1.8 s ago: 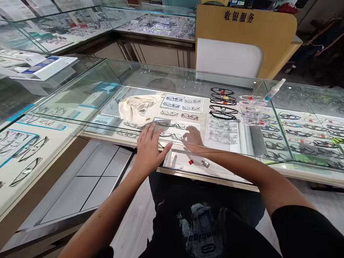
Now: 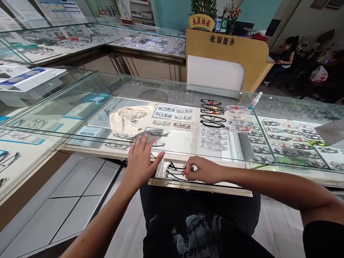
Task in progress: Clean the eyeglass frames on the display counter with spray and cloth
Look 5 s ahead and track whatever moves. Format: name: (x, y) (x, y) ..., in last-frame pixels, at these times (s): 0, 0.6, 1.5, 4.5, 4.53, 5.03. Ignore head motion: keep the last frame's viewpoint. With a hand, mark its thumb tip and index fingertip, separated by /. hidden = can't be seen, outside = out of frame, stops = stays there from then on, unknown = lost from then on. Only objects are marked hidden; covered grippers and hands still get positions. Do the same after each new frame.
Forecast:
black eyeglass frames: (176, 171) (178, 112) (182, 114) stops
thin brown metal eyeglass frames: (182, 125) (182, 125) hidden (172, 164) (172, 164) (175, 123)
left hand: (163, 152)/(155, 140) (161, 151)/(156, 140) (162, 151)/(156, 140) (156, 152)/(151, 142) (155, 152)/(151, 142) (153, 152)/(150, 141)
right hand: (187, 177)/(189, 177) (185, 118)/(186, 120) (170, 132)/(170, 135) unknown

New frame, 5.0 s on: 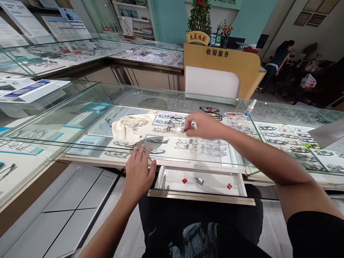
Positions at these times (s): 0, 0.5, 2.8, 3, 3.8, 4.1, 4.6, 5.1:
thin brown metal eyeglass frames: (176, 130) (178, 109) (183, 111) stops
thin light metal eyeglass frames: hidden hidden hidden hidden (178, 138) (175, 177) (189, 120) (187, 111)
white counter drawer: (202, 185) (202, 185) (202, 185) (202, 185) (202, 185) (202, 185) (200, 182) (198, 176)
left hand: (155, 159)/(152, 148) (154, 160)/(153, 150) (154, 166)/(151, 147) (153, 166)/(150, 146) (155, 161)/(151, 149) (152, 160)/(151, 151) (153, 179)/(146, 148) (156, 165)/(148, 149)
right hand: (188, 134)/(188, 134) (181, 113)/(183, 113) unknown

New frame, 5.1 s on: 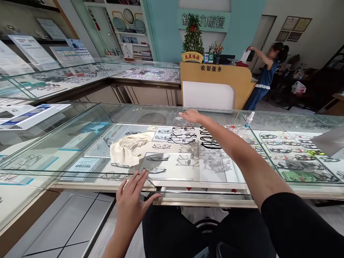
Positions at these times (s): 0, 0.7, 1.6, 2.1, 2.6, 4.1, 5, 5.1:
thin light metal eyeglass frames: (188, 129) (185, 119) stops
white counter drawer: (204, 196) (205, 189) hidden hidden hidden hidden hidden hidden
clear pink eyeglasses with red tag: (243, 147) (243, 147) (242, 142) (220, 120) (218, 122) (221, 126) (226, 123) (226, 123)
left hand: (158, 189)/(149, 171) (159, 177)/(148, 173) (217, 162)/(208, 165) (223, 121)/(218, 124) (222, 123)/(216, 124) (205, 117)/(205, 118) (217, 125)/(215, 125) (217, 125)/(214, 126)

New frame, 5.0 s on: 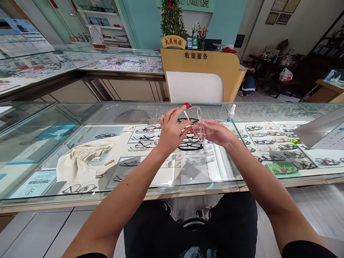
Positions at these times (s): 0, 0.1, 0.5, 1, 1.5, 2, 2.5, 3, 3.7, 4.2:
clear pink eyeglasses with red tag: (199, 124) (200, 123) (215, 110) (238, 99) (278, 89) (280, 88) (244, 96) (200, 120) (201, 120) (206, 118)
small spray bottle: (231, 114) (231, 114) (231, 114) (231, 114) (231, 114) (232, 106) (194, 113) (176, 120) (189, 127) (183, 121)
left hand: (191, 126)/(190, 125) (191, 126)/(190, 126) (193, 127)/(189, 129) (170, 133)/(171, 131) (224, 120)/(221, 120) (235, 110)/(234, 108) (192, 92)/(195, 117) (172, 99)/(178, 129) (194, 116)/(185, 135) (187, 110)/(182, 128)
right hand: (202, 122)/(200, 126) (203, 121)/(199, 124) (215, 109)/(214, 111) (243, 97)/(238, 101) (283, 89)/(277, 91) (286, 89)/(279, 90) (247, 95)/(245, 103) (202, 123)/(206, 126) (202, 121)/(204, 126) (208, 117)/(209, 121)

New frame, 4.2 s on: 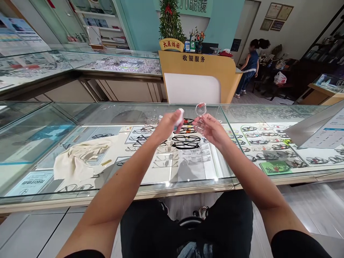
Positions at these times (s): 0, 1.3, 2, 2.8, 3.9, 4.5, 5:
clear pink eyeglasses with red tag: (200, 118) (201, 119) (201, 120) (209, 121) (205, 121) (209, 119) (212, 113)
small spray bottle: (178, 120) (104, 124) stops
cream cleaning cloth: (80, 161) hidden (64, 164) (158, 140) (180, 142) (183, 141) (185, 146)
right hand: (202, 117)/(203, 120) (203, 118)/(206, 120) (202, 119)/(205, 122) (212, 121)/(211, 123) (208, 125)/(209, 127) (213, 121)/(214, 124) (216, 118)/(216, 121)

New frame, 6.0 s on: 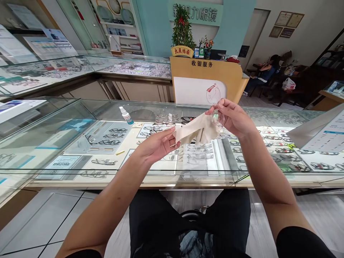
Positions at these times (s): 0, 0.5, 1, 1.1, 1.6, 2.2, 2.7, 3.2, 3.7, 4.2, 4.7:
clear pink eyeglasses with red tag: (216, 104) (209, 115) (209, 127) (209, 128) (208, 131) (213, 122) (214, 124) (217, 121) (219, 118) stops
cream cleaning cloth: (198, 130) (205, 140) (193, 147) (195, 148) (192, 151) (195, 153) (191, 146) (190, 144) (192, 144) (191, 146) (190, 149)
left hand: (178, 128)/(176, 127) (197, 129)/(196, 129) (205, 134)/(197, 135) (204, 133)/(196, 134) (197, 145)/(189, 143) (193, 131)/(188, 141) (192, 138)/(186, 137) (193, 135)/(183, 135) (189, 133)/(183, 142) (190, 138)/(187, 142) (189, 141)/(182, 147)
right hand: (218, 104)/(220, 110) (215, 117)/(216, 121) (214, 129)/(214, 131) (215, 130)/(214, 132) (213, 134)/(214, 134) (217, 122)/(215, 124) (215, 121)/(215, 124) (217, 119)/(217, 123) (223, 117)/(221, 119) (222, 116)/(222, 118) (224, 115)/(224, 118)

